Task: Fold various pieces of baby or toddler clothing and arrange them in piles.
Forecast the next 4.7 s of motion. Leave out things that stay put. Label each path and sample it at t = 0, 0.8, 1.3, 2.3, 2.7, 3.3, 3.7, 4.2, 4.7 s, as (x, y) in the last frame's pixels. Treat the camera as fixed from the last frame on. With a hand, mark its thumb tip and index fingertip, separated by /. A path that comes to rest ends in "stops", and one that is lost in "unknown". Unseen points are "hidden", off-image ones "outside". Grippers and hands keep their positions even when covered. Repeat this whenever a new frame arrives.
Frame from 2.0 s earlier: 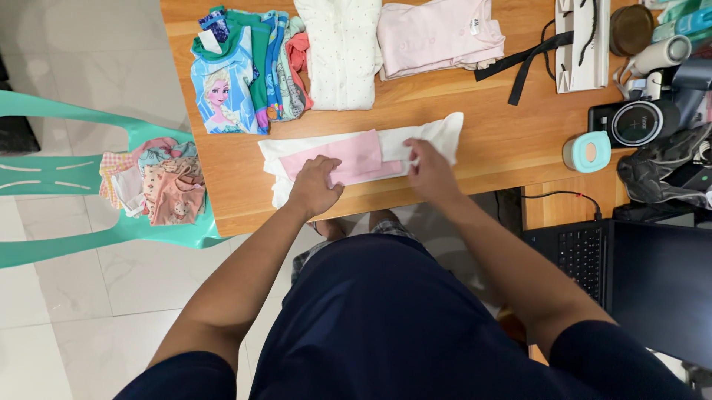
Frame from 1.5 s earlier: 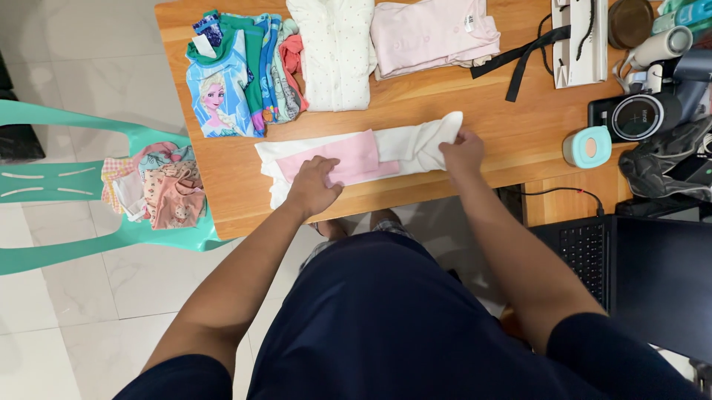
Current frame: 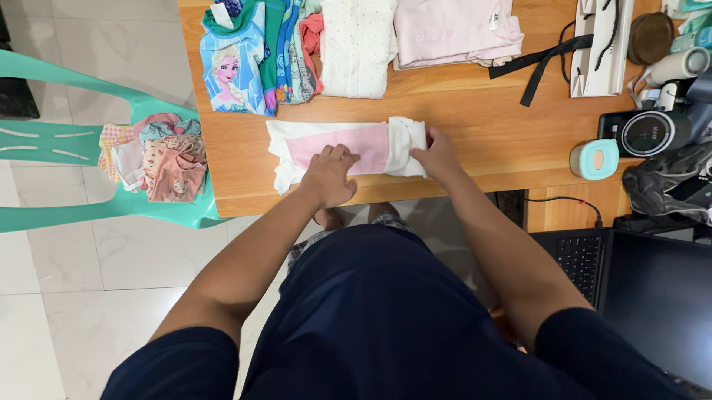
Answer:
white bunny-print shirt with pink sleeves: (350, 150) (309, 153) (303, 152) (333, 144) (345, 158) (355, 159) (370, 168) (383, 158) (464, 67)
left hand: (351, 187)/(356, 159) (292, 144)/(299, 140) (289, 140)/(266, 144) (310, 154)/(301, 156) (329, 147)/(316, 146) (337, 152)/(309, 153) (361, 161)/(355, 158) (355, 166)/(351, 159) (297, 210)/(293, 161)
right hand: (410, 152)/(418, 136) (331, 142)/(323, 118) (326, 146)/(328, 128) (368, 151)/(376, 141) (367, 137)/(374, 135) (375, 128)/(381, 122) (381, 143)/(387, 152) (383, 146)/(380, 143) (492, 57)/(482, 48)

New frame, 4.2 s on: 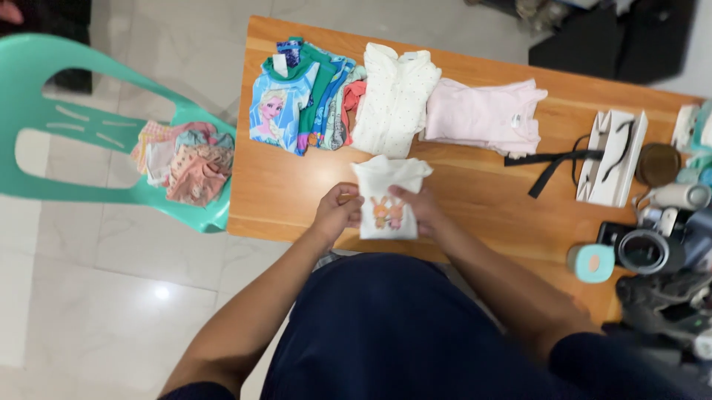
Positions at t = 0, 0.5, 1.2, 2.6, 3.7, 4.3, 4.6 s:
white bunny-print shirt with pink sleeves: (389, 199) (484, 133) (487, 107) (457, 84) stops
blue and green Frozen long-sleeve top: (284, 102) (284, 102) (284, 102) (275, 222) (345, 94) (353, 168) (351, 173)
left hand: (362, 200)/(359, 193) (299, 230)/(306, 184) (310, 230)/(316, 181) (273, 201)/(266, 204) (230, 73)/(222, 65) (295, 214)/(309, 196) (309, 204)/(333, 190)
right hand: (391, 188)/(389, 185) (502, 132)/(494, 122) (481, 122)/(472, 123) (282, 211)/(287, 203) (505, 148)/(511, 152) (401, 229)/(406, 202) (395, 215)/(396, 192)

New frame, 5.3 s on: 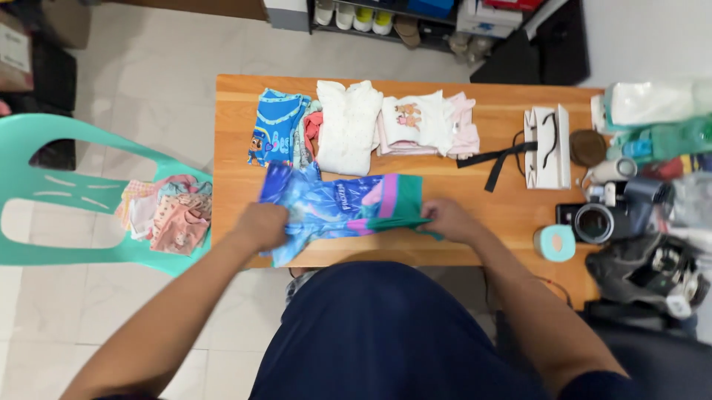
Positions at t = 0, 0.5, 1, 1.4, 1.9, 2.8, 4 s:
blue and green Frozen long-sleeve top: (339, 206) (354, 144) (295, 76) (347, 159) (348, 181) (356, 205) (347, 190)
left hand: (282, 237)/(279, 228) (168, 101)/(166, 90) (107, 90)/(109, 63) (275, 258)/(289, 246) (292, 239)/(294, 207) (338, 145)/(328, 127) (292, 194)/(289, 164)
right hand: (420, 230)/(426, 224) (477, 119)/(485, 113) (484, 81)/(491, 64) (430, 215)/(418, 207) (427, 229)/(417, 223) (406, 223)/(402, 207) (409, 202)/(414, 163)

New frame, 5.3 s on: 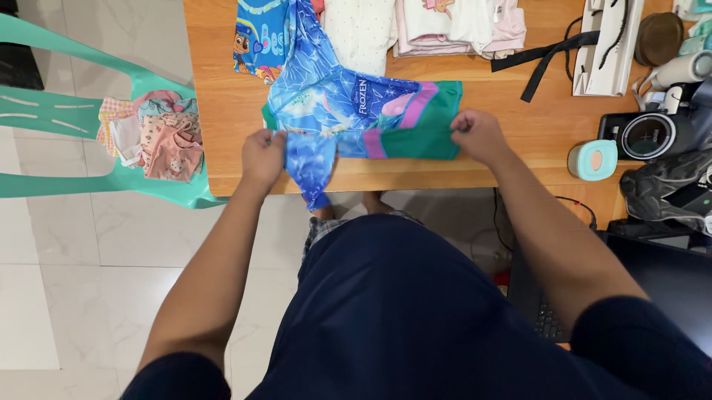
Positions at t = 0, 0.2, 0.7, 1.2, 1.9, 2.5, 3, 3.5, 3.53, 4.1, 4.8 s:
blue and green Frozen long-sleeve top: (356, 117) (360, 115) (358, 113) (362, 112) (366, 119) (363, 118) (355, 117) (353, 120) (355, 120) (369, 130) (378, 124)
left hand: (283, 132)/(283, 149) (288, 114)/(292, 123) (295, 122)/(276, 107) (313, 120)/(296, 104) (302, 127)/(292, 112) (301, 143)/(299, 127) (305, 136)/(308, 114) (309, 122)/(309, 109) (308, 126)/(307, 110) (307, 179)/(304, 158) (314, 23)/(307, 23)
right hand: (453, 135)/(455, 129) (451, 123)/(449, 116) (402, 144)/(405, 142) (324, 145)/(320, 141) (368, 151)/(372, 157) (414, 145)/(413, 143) (407, 146)/(410, 121) (411, 139)/(419, 116) (413, 138)/(422, 115) (445, 165)/(444, 155) (462, 99)/(462, 91)

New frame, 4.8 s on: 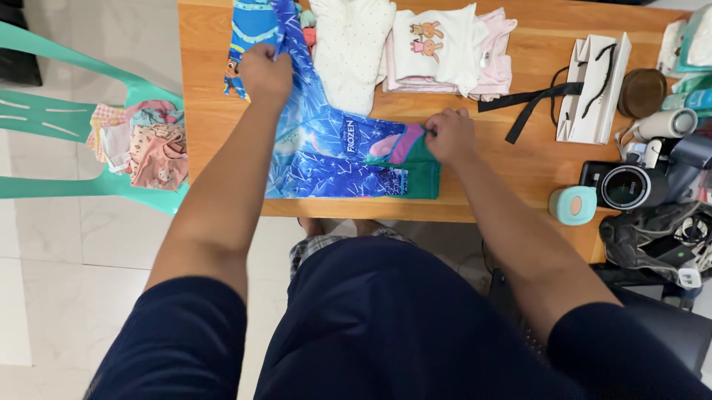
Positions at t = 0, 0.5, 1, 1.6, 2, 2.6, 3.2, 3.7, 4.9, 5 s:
blue and green Frozen long-sleeve top: (345, 156) (346, 164) (343, 170) (344, 165) (348, 168) (341, 167) (344, 171) (332, 176) (329, 181) (329, 181)
left hand: (284, 59)/(277, 58) (279, 183)/(273, 179) (285, 187)/(279, 185) (281, 194)/(281, 189) (290, 192)/(291, 187) (281, 193)/(280, 192) (281, 196)/(280, 193) (282, 201)/(286, 194) (268, 198)/(280, 176) (266, 191)/(275, 169)
right hand: (430, 135)/(430, 128) (428, 168)/(428, 154) (424, 172)/(418, 162) (284, 181)/(288, 161) (285, 146)/(293, 151) (290, 158)/(298, 148) (275, 109)/(273, 114) (357, 142)/(356, 139) (374, 170)/(374, 170) (374, 167)/(374, 170)

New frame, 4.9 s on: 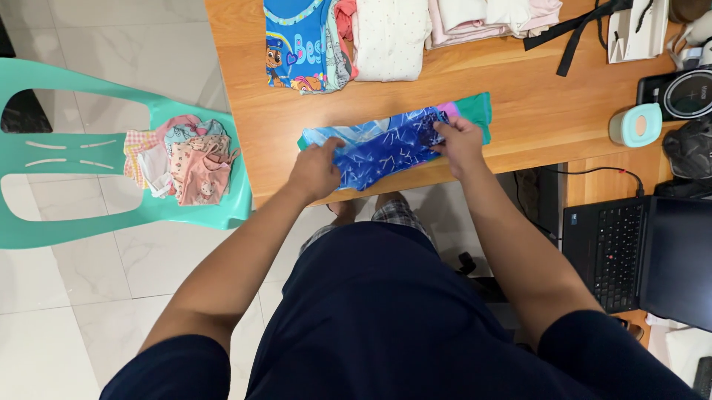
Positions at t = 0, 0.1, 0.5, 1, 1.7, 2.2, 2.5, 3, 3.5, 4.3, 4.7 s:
white bunny-print shirt with pink sleeves: (484, 13) (484, 13) (484, 13) (484, 13) (484, 13) (484, 13) (484, 13) (484, 13) (484, 13) (494, 6) outside
blue and green Frozen long-sleeve top: (393, 142) (393, 143) (388, 145) (384, 148) (412, 146) (428, 140) (433, 132) (486, 106) (511, 100) (551, 91) (551, 91)
blue Paw Patrol shirt: (296, 42) (296, 42) (296, 42) (296, 42) (296, 42) (296, 42) (296, 42) (296, 42) (307, 39) (427, 97) (471, 117)
left hand: (334, 170)/(342, 145) (331, 163)/(336, 139) (334, 159)/(292, 141) (335, 158)/(322, 160) (374, 139)/(392, 117) (372, 140)/(370, 122) (412, 174)/(422, 139) (397, 152)/(399, 123) (314, 98)/(302, 78) (372, 116)/(373, 108) (418, 134)/(421, 132)
right hand: (436, 123)/(436, 124) (436, 121)/(436, 124) (398, 153)/(404, 137) (368, 164)/(368, 142) (430, 145)/(429, 142) (465, 120)/(479, 106) (426, 163)/(430, 144) (464, 139)/(461, 106) (485, 151)/(477, 104) (434, 26)/outside outside

